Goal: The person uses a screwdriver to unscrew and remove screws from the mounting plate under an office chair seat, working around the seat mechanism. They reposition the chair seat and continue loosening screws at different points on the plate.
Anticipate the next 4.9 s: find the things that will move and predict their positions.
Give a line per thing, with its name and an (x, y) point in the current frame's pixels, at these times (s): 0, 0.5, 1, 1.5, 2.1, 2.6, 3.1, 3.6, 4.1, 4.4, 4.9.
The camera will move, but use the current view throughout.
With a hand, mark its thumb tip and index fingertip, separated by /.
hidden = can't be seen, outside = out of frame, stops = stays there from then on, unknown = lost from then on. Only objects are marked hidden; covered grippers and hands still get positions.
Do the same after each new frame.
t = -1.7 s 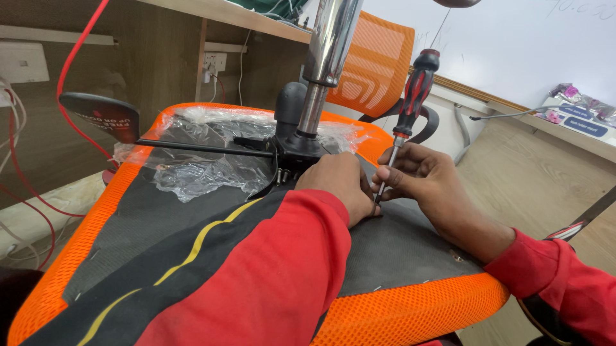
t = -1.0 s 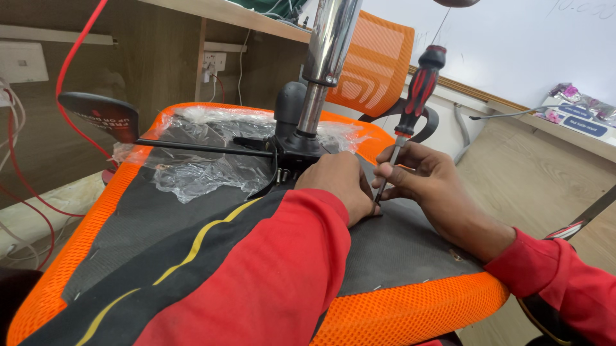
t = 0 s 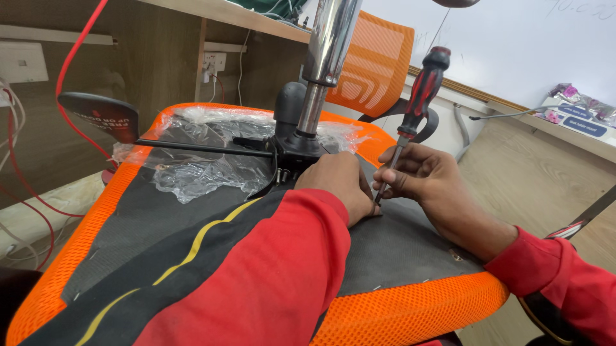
left hand: (376, 214)/(364, 199) (376, 215)/(364, 200) (376, 214)/(364, 200) (377, 214)/(367, 203) (379, 216)/(366, 203) (380, 217)/(367, 203) (379, 216)/(373, 179) (372, 217)/(368, 194) (370, 210)/(365, 184) (364, 205)/(361, 187) (368, 205)/(364, 153)

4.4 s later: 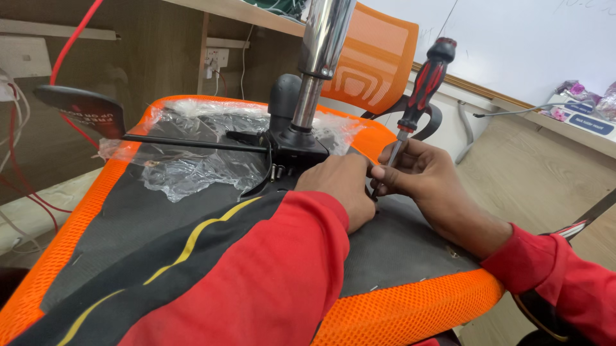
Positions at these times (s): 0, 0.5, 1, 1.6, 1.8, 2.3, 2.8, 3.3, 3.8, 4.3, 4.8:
red and black screwdriver: (412, 113) (411, 119) (400, 113) (396, 115) (402, 114) (398, 112) (410, 113) (412, 115) (423, 124) (416, 115) (408, 112)
left hand: (362, 203)/(359, 184) (365, 202)/(362, 150) (374, 211)/(354, 196) (373, 209)/(361, 194) (371, 210)/(356, 197) (383, 205)/(355, 197) (373, 209)/(360, 199) (397, 188)/(348, 149) (370, 208)/(352, 195) (369, 207)/(361, 201) (372, 207)/(363, 190)
right hand: (379, 168)/(378, 161) (380, 169)/(376, 161) (387, 167)/(378, 155) (387, 163)/(377, 154) (377, 171)/(375, 163) (381, 170)/(376, 169) (383, 167)/(381, 155) (382, 165)/(379, 154) (391, 163)/(384, 150) (385, 164)/(384, 151) (383, 166)/(384, 170)

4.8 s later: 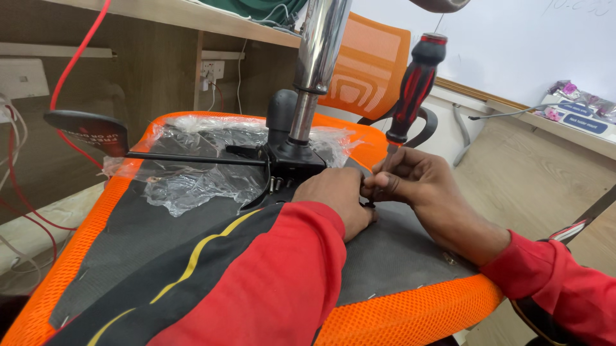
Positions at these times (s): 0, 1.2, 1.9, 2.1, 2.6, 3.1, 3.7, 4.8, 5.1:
red and black screwdriver: (401, 121) (402, 120) (394, 122) (397, 119) (399, 119) (367, 121) (338, 132) (410, 121) (419, 128)
left hand: (370, 215)/(361, 198) (367, 217)/(354, 208) (368, 216)/(358, 209) (368, 217)/(355, 206) (368, 217)/(357, 210) (369, 216)/(356, 208) (361, 208)/(351, 176) (355, 210)/(355, 204) (355, 208)/(356, 200)
right hand: (379, 175)/(380, 178) (382, 173)/(375, 170) (375, 175)/(372, 165) (377, 175)/(372, 162) (375, 173)/(374, 170) (373, 176)/(378, 171) (381, 188)/(368, 161) (387, 177)/(390, 159) (386, 178)/(389, 160)

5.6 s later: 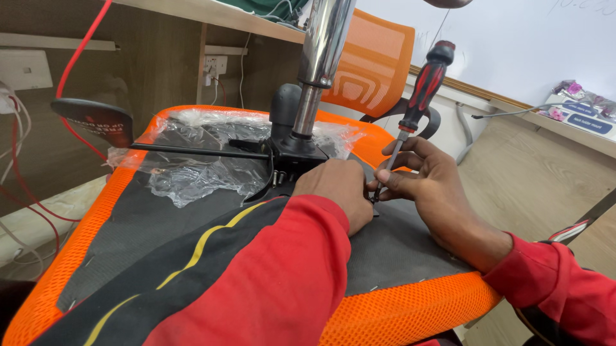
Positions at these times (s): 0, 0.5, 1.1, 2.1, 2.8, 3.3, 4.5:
red and black screwdriver: (411, 118) (412, 118) (408, 118) (409, 114) (410, 114) (413, 116) (420, 110)
left hand: (358, 205)/(352, 196) (359, 207)/(351, 196) (361, 203)/(354, 198) (359, 203)/(352, 195) (358, 206)/(351, 195) (357, 206)/(353, 201) (383, 210)/(367, 203)
right hand: (384, 171)/(386, 153) (383, 171)/(384, 154) (381, 171)/(382, 159) (380, 171)/(380, 156) (385, 160)/(382, 156) (387, 163)/(384, 159) (403, 142)/(398, 145)

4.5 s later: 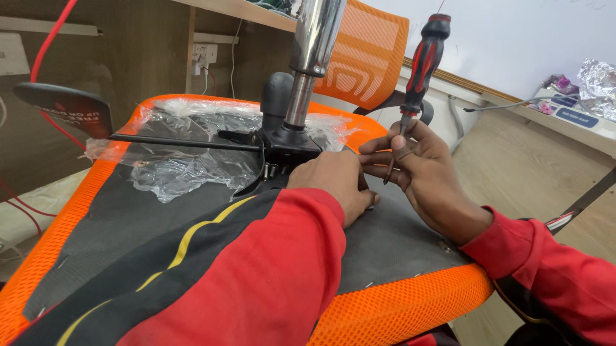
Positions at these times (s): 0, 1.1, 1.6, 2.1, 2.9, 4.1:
red and black screwdriver: (412, 100) (404, 105) (385, 102) (391, 102) (399, 103) (403, 105)
right hand: (395, 133)/(390, 137) (377, 147)/(375, 142) (370, 156)/(370, 153) (366, 159)/(369, 153) (371, 156)/(373, 152) (386, 148)/(378, 140)

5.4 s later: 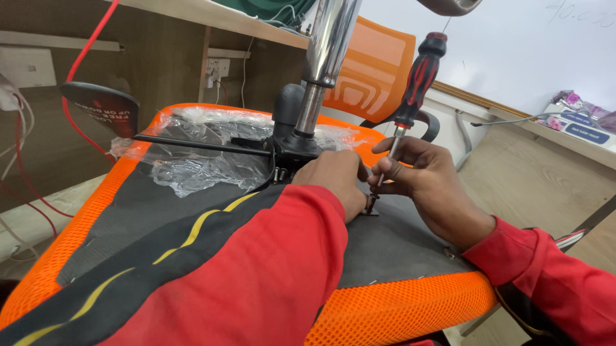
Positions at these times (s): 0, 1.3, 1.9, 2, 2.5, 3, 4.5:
red and black screwdriver: (406, 113) (391, 121) (392, 125) (393, 125) (392, 124) (391, 126) (401, 120)
left hand: (368, 207)/(358, 179) (281, 160)/(254, 163) (291, 198)/(260, 158) (284, 200)/(261, 159) (268, 209)/(260, 143) (257, 206)/(259, 143) (368, 207)/(361, 181)

